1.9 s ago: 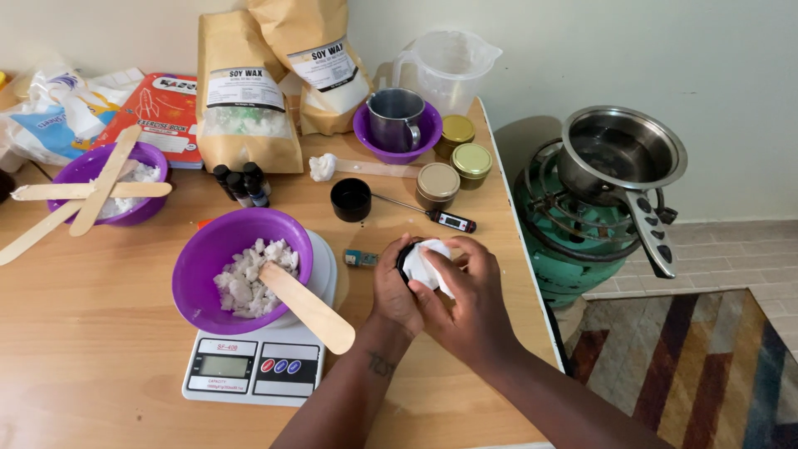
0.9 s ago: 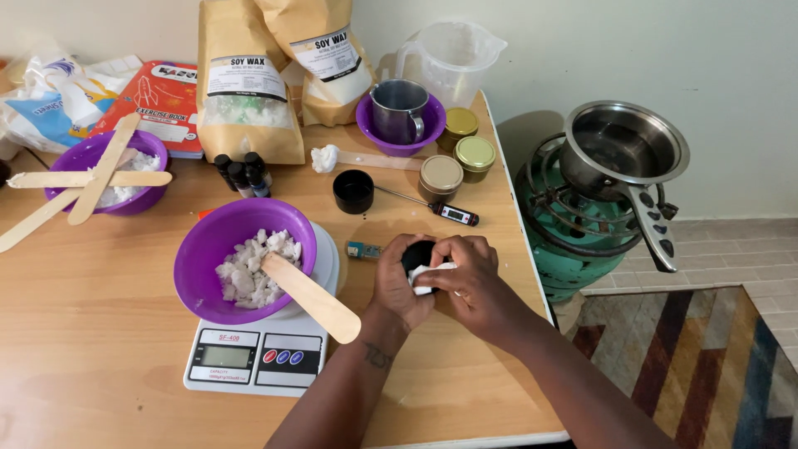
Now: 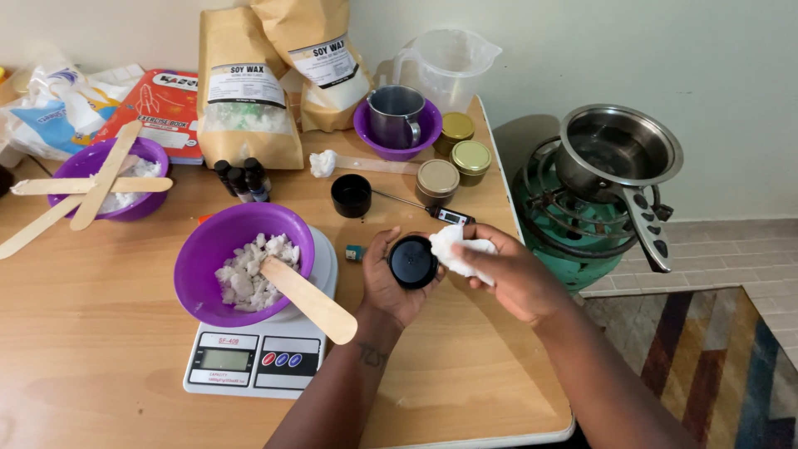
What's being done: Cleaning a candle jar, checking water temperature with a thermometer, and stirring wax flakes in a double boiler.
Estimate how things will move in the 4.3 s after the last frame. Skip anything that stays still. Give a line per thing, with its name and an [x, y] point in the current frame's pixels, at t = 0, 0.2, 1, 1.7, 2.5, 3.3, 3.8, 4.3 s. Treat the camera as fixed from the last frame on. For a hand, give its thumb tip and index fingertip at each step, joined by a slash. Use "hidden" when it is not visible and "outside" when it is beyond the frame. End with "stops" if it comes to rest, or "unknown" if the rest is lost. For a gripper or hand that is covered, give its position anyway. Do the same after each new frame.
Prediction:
black round lid: [413, 262] [409, 262] [417, 269] [421, 272] [425, 271] [399, 251] stops
white wiping tissue: [459, 252] [448, 255] [433, 259] [437, 267] [447, 262] [405, 275] stops
left hand: [399, 229]/[426, 238] [399, 230]/[426, 240] [415, 236]/[423, 248] [420, 236]/[440, 243] [427, 240]/[426, 252] [391, 229]/[404, 238] [385, 229]/[402, 231] [382, 228]/[400, 231]
right hand: [453, 251]/[448, 238] [437, 265]/[441, 243] [436, 261]/[430, 250] [437, 265]/[442, 270] [440, 263]/[454, 274] [461, 243]/[427, 276] unknown

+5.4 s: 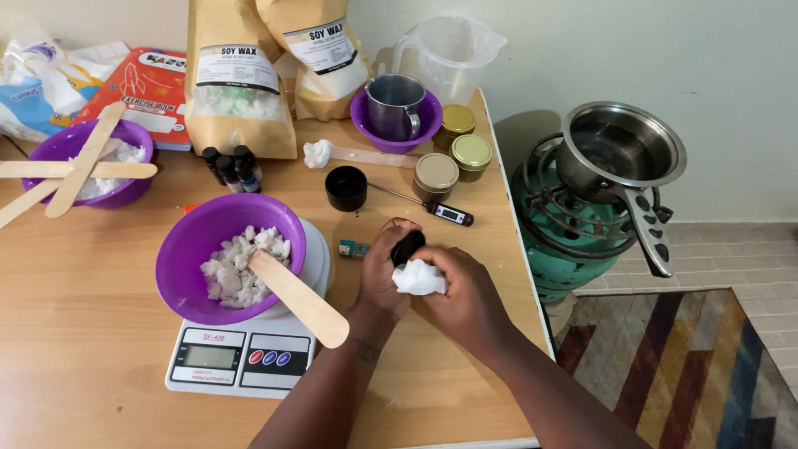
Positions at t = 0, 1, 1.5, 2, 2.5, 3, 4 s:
black round lid: [408, 247] [413, 263] [405, 241] [403, 258] [413, 241] [401, 244] [407, 240]
white wiping tissue: [419, 278] [455, 238] [395, 276] [412, 256] [395, 252] [410, 270] [391, 267]
left hand: [406, 221]/[415, 228] [411, 232]/[423, 235] [396, 221]/[403, 235] [406, 230]/[413, 233] [407, 236]/[411, 241] [393, 227]/[404, 230] [359, 219]/[417, 203]
right hand: [415, 288]/[416, 265] [435, 250]/[458, 243] [409, 280]/[400, 272] [413, 277]/[418, 273] [394, 288]/[396, 259] [425, 271]/[415, 270] [390, 294]/[386, 268]

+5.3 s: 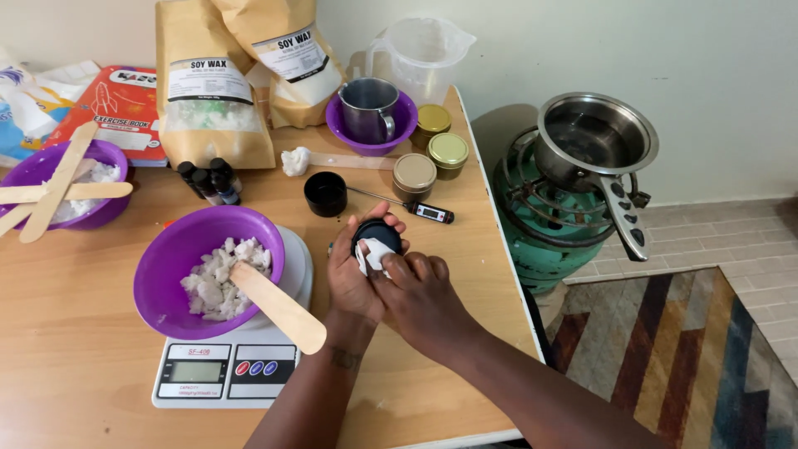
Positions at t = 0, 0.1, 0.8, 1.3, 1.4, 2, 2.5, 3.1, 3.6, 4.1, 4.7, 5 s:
black round lid: [377, 238] [383, 238] [362, 239] [387, 250] [386, 248] [379, 237] [379, 243] [379, 252] [366, 242] [362, 237] [398, 266] [363, 235]
white wiping tissue: [373, 256] [377, 252] [374, 268] [403, 234] [404, 236] [376, 258] [400, 237] [400, 259] [393, 286] [380, 251] [402, 235] [380, 258]
left hand: [352, 220]/[384, 205] [359, 219]/[392, 205] [340, 219]/[365, 199] [376, 227]/[399, 209] [375, 225]/[396, 208] [332, 224]/[391, 212] [383, 232]/[374, 200] [373, 226]/[396, 228] [348, 221]/[363, 217] [351, 226]/[363, 231] [390, 238]/[400, 234] [352, 218]/[368, 222]
right hand: [385, 294]/[374, 275] [385, 292]/[376, 269] [395, 307]/[374, 284] [394, 287]/[396, 252] [403, 289]/[402, 258] [397, 289]/[370, 266] [422, 269]/[396, 251] [403, 268]/[388, 236] [390, 292]/[373, 267] [398, 283]/[374, 252] [408, 254]/[392, 229] [393, 277]/[371, 268]

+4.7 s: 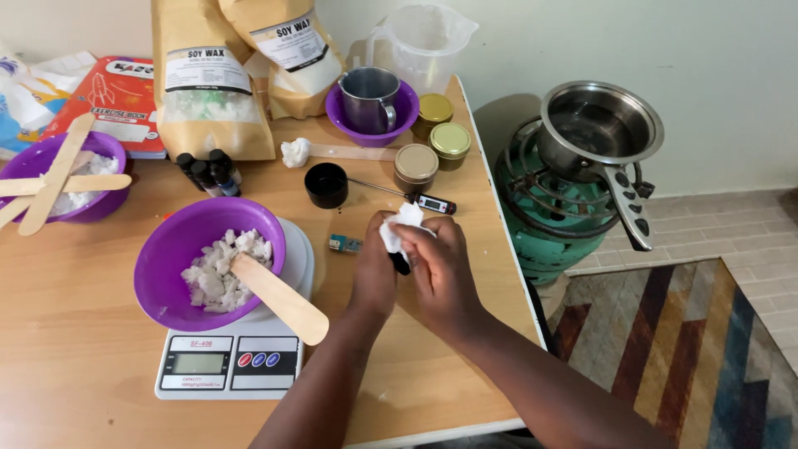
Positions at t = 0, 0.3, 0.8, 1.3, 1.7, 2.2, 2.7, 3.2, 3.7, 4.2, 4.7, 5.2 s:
black round lid: [399, 259] [364, 228] [393, 240] [421, 251] [403, 233] [394, 228] [404, 235] [392, 225] [377, 222] [358, 201] [337, 177] [337, 175]
white wiping tissue: [403, 228] [380, 251] [412, 233] [486, 204] [464, 200] [380, 247] [385, 248] [390, 250] [420, 243] [428, 224] [422, 246] [426, 233]
left hand: [391, 231]/[400, 227] [352, 212]/[368, 216] [372, 208]/[388, 207] [433, 263]/[417, 220] [402, 215]/[407, 200] [375, 215]/[415, 213] [391, 237]/[418, 219] [366, 216]/[405, 213] [347, 214]/[377, 199] [335, 210]/[336, 189] [336, 226]/[318, 209] [358, 230]/[340, 214]
right hand: [409, 247]/[393, 222] [394, 271]/[372, 261] [419, 235]/[413, 223] [500, 195]/[498, 194] [453, 210]/[466, 195] [404, 255]/[379, 253] [408, 265]/[406, 272] [407, 262]/[385, 246] [426, 251]/[410, 231] [429, 220]/[430, 216] [354, 169]/[352, 170] [428, 256]/[421, 239]

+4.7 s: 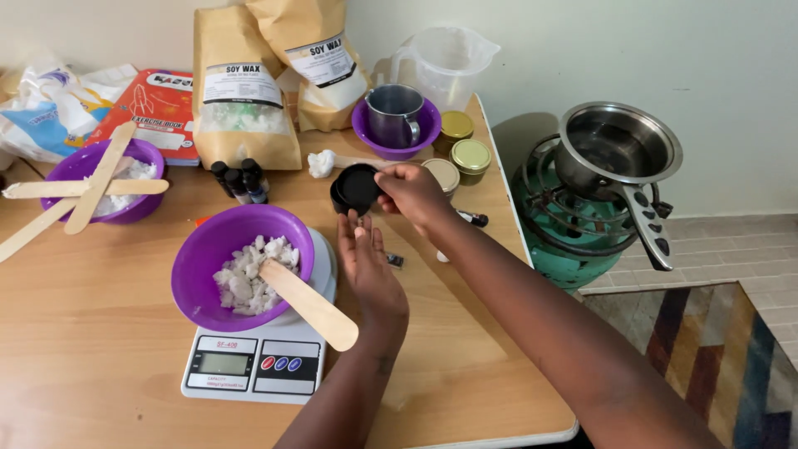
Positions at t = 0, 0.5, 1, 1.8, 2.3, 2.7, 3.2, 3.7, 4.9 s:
white wiping tissue: [443, 256] [446, 244] [348, 173] [329, 148] stops
black candle jar: [343, 197] [343, 197] [343, 197] [343, 197] [343, 197] [343, 197] [378, 190] [392, 210] [372, 190]
steel saucepan: [617, 150] [617, 150] [617, 150] [617, 150] [617, 150] [617, 150] [617, 150] [617, 150] [661, 174]
left hand: [359, 233]/[342, 216] [381, 238]/[363, 222] [348, 220]/[354, 203] [392, 226]/[370, 191] [380, 187]/[381, 167] [413, 233]/[408, 234] [399, 205]/[361, 166] [407, 225]/[372, 182] [503, 279]/[496, 267]
right hand: [378, 179]/[376, 180] [448, 266]/[441, 250] [337, 197]/[339, 173] [717, 270]/[730, 255] [709, 275]/[708, 259] [702, 275]/[698, 261] [701, 280]/[708, 261] [678, 255]/[674, 253] [719, 307]/[695, 298]

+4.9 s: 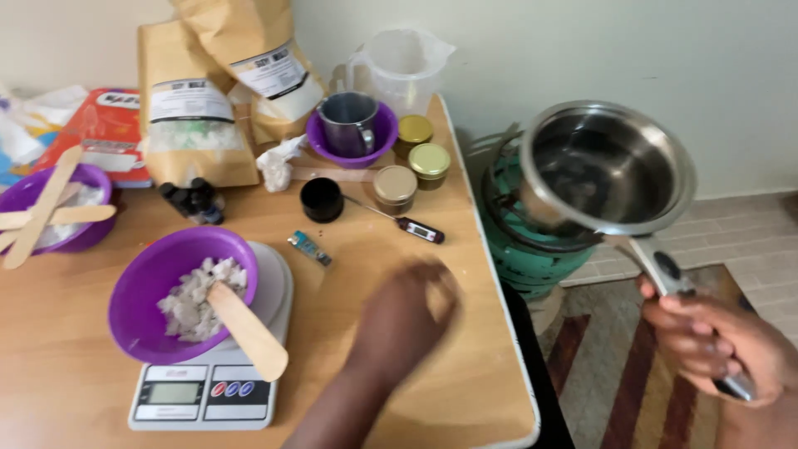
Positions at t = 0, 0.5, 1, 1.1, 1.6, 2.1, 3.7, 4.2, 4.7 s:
steel saucepan: [606, 171] [471, 281] [414, 305] [414, 303] [416, 301] [416, 314] stops
purple bowl of wax flakes: [183, 294] [183, 294] [183, 294] [183, 294] [196, 287] [404, 276] [384, 320] [415, 284] [421, 280]
wooden stirring stick: [247, 331] [247, 331] [247, 331] [247, 331] [264, 319] [464, 376] [393, 402] [393, 402] [386, 398]
right hand: [670, 304]/[647, 295] [573, 442]/[554, 428] outside outside outside/[464, 448] [529, 302]/[508, 271] [606, 349]/[585, 340] [449, 429]/[435, 381] outside/[383, 427]

